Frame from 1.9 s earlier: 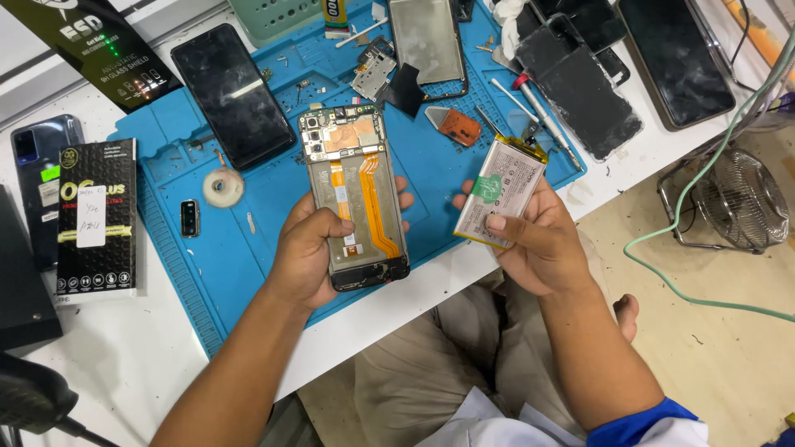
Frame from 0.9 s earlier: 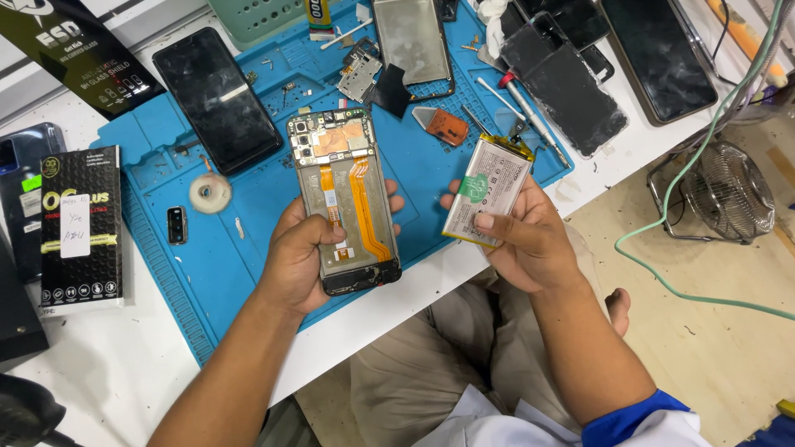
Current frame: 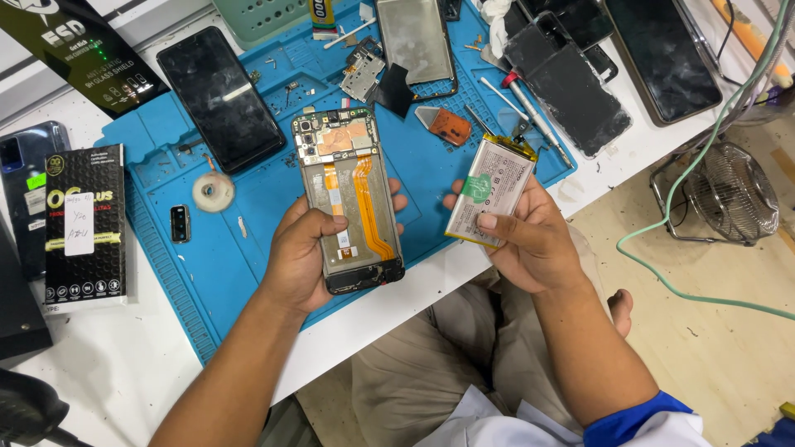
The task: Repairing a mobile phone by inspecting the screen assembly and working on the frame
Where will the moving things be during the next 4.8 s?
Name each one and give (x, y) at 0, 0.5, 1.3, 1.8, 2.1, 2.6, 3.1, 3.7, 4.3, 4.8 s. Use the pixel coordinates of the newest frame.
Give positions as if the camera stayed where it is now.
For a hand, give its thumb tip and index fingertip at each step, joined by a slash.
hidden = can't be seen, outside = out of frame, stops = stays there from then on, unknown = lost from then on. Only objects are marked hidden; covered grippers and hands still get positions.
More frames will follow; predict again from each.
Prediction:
silver phone battery with green tab: (492, 191) (491, 191) (491, 191) (491, 191) (491, 192) (491, 192) (491, 191) (491, 192) (499, 187) (473, 162)
left hand: (347, 222)/(370, 166) (350, 220)/(368, 165) (348, 230)/(367, 166) (349, 230)/(365, 165) (351, 233)/(368, 167) (349, 230)/(367, 167) (346, 200)/(366, 166) (345, 200)/(367, 168) (346, 194)/(375, 172) (342, 187)/(356, 162)
right hand: (484, 227)/(488, 165) (484, 226)/(488, 166) (484, 225)/(488, 166) (484, 225)/(488, 166) (485, 224)/(487, 166) (485, 224)/(488, 166) (485, 224)/(489, 165) (484, 225)/(488, 166) (491, 218)/(492, 160) (444, 200)/(455, 131)

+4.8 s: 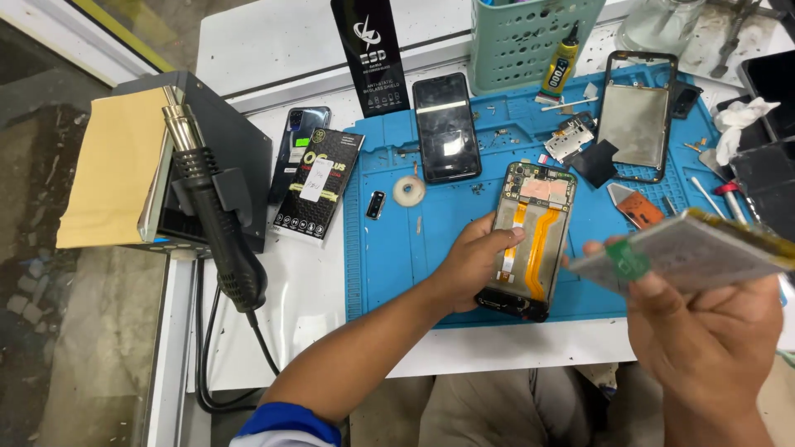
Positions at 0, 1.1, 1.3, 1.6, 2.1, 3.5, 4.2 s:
phone screen assembly with orange flex cables: (527, 241) (530, 241) (528, 243) (530, 243) (546, 243) (536, 278) (526, 278)
silver phone battery with green tab: (683, 255) (644, 293) (648, 300) (648, 293) stops
black phone frame with metal plate: (636, 117) (636, 117) (636, 117) (636, 117) (636, 117) (636, 117) (658, 114)
left hand: (521, 229)/(536, 212) (524, 231)/(543, 213) (524, 229)/(543, 213) (526, 230)/(546, 215) (540, 245)/(555, 223) (533, 298)/(518, 235) (550, 310)/(518, 246)
right hand: (645, 276)/(680, 222) (627, 305)/(676, 271) (626, 314)/(666, 290) (627, 310)/(624, 311) (625, 316)/(621, 310) (654, 231)/(649, 220) (639, 171)/(643, 170)

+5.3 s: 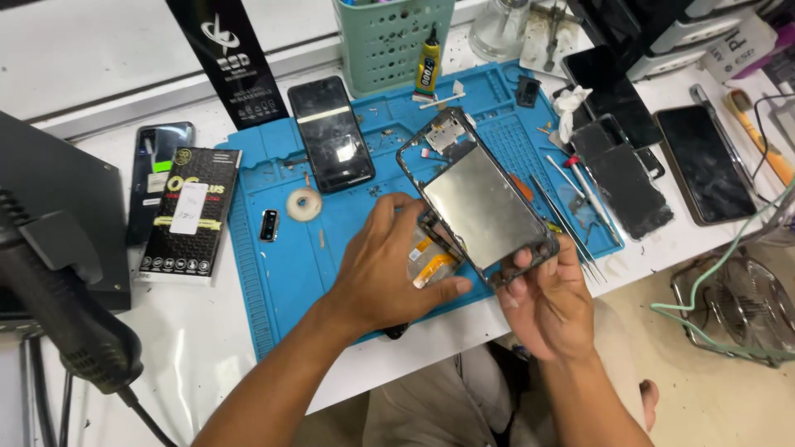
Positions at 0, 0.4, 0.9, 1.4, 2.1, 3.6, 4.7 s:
black phone frame with metal plate: (477, 199) (418, 220) (459, 266) (460, 291) (465, 295) stops
left hand: (472, 290)/(426, 209) (417, 225)/(422, 203) (462, 277)/(465, 270) (469, 301)/(442, 306) (477, 310)/(462, 311) (478, 312)/(456, 318) (468, 306)/(456, 312)
right hand: (545, 265)/(550, 249) (477, 307)/(468, 292) (498, 294)/(501, 273) (498, 300)/(495, 285) (502, 300)/(495, 290) (498, 299)/(497, 304) (511, 305)/(506, 314)

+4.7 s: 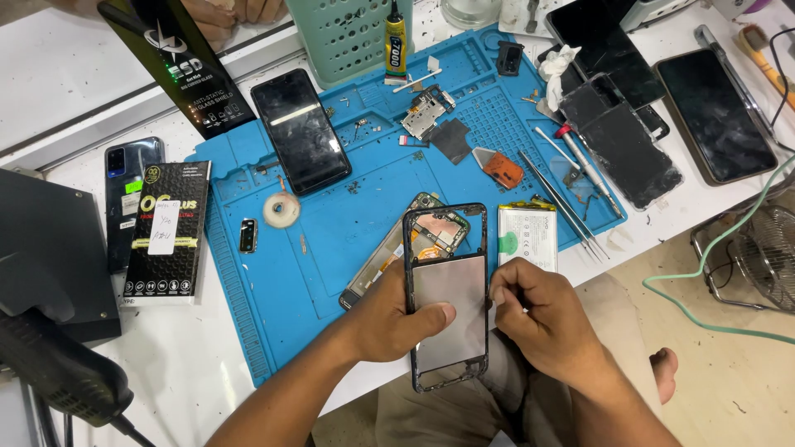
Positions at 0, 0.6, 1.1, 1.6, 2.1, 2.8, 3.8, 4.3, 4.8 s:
black phone frame with metal plate: (447, 298) (439, 291) (438, 289) (445, 295) (452, 295) (485, 268) (469, 275) (419, 229) (407, 220)
left hand: (451, 304)/(441, 312) (447, 296)/(454, 291) (445, 294)/(450, 289) (453, 302)/(457, 303) (457, 289)/(426, 309) (452, 277)/(450, 287) (423, 272)/(422, 291) (389, 239)/(417, 223) (377, 237)/(381, 260)
right hand: (504, 295)/(499, 305) (502, 294)/(489, 296) (508, 300)/(488, 295) (477, 298)/(488, 264) (488, 292)/(489, 285) (528, 274)/(525, 257) (501, 299)/(508, 293) (557, 261)/(575, 250) (521, 273)/(568, 280)

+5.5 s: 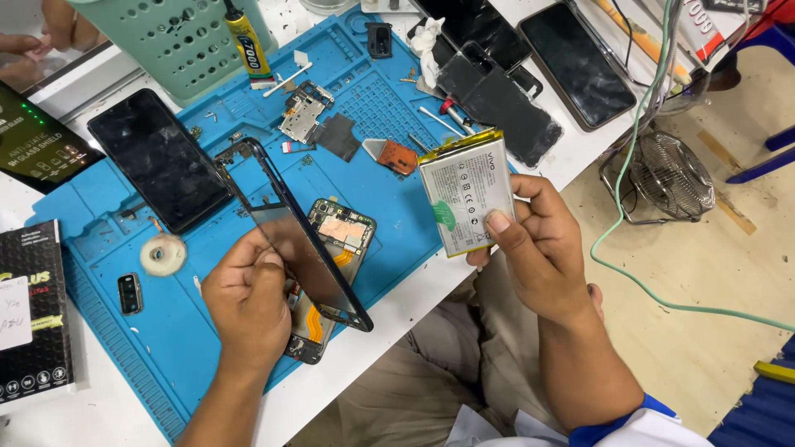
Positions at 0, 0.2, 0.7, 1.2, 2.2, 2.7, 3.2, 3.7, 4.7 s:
silver phone battery with green tab: (468, 194) (476, 191) (482, 186) (459, 213) (452, 232) (412, 212) (430, 210) (370, 214) (346, 274)
black phone frame with metal plate: (294, 236) (287, 241) (309, 223) (302, 221) (284, 257) (287, 259) (289, 260) (291, 260) (224, 243)
left hand: (269, 258)/(294, 241) (269, 256)/(294, 233) (280, 256)/(304, 245) (272, 255)/(294, 240) (275, 248)/(292, 229) (280, 253)/(292, 228) (280, 250)/(293, 228) (282, 253)/(295, 230) (253, 235)/(267, 220)
right hand: (495, 219)/(493, 193) (498, 218)/(497, 194) (502, 215)/(502, 190) (467, 220)/(489, 230) (463, 253)/(482, 253) (447, 236)/(456, 236) (459, 226)/(461, 231) (449, 228)/(447, 226) (381, 293)/(372, 244)

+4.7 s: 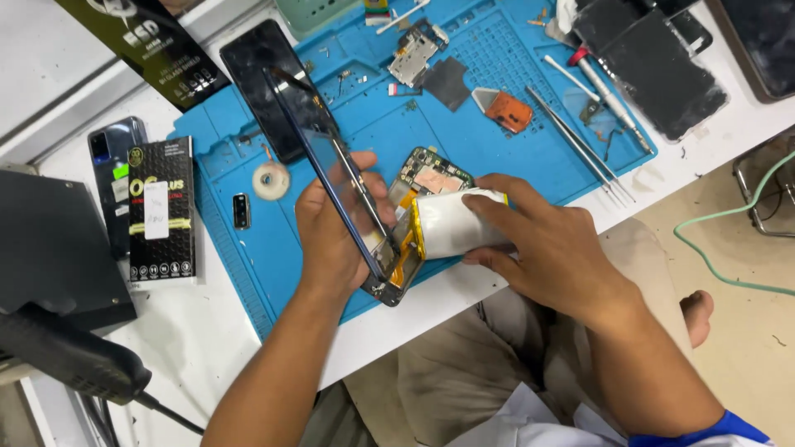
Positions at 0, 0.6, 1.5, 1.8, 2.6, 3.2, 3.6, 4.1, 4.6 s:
silver phone battery with green tab: (457, 223) (554, 175) (590, 187) (587, 201) (563, 180) stops
black phone frame with metal plate: (333, 176) (344, 183) (345, 189) (346, 188) (345, 188) (355, 189) stops
left hand: (360, 172)/(373, 160) (367, 170)/(381, 159) (369, 173)/(382, 162) (370, 174)/(385, 163) (378, 177)/(387, 162) stops
right hand: (470, 254)/(470, 202) (548, 211)/(568, 119) (563, 191)/(579, 228) (559, 197)/(561, 175) (550, 197)/(578, 222) (544, 198)/(584, 228) (548, 201)/(599, 240) (543, 200)/(591, 241) (548, 199)/(554, 199)

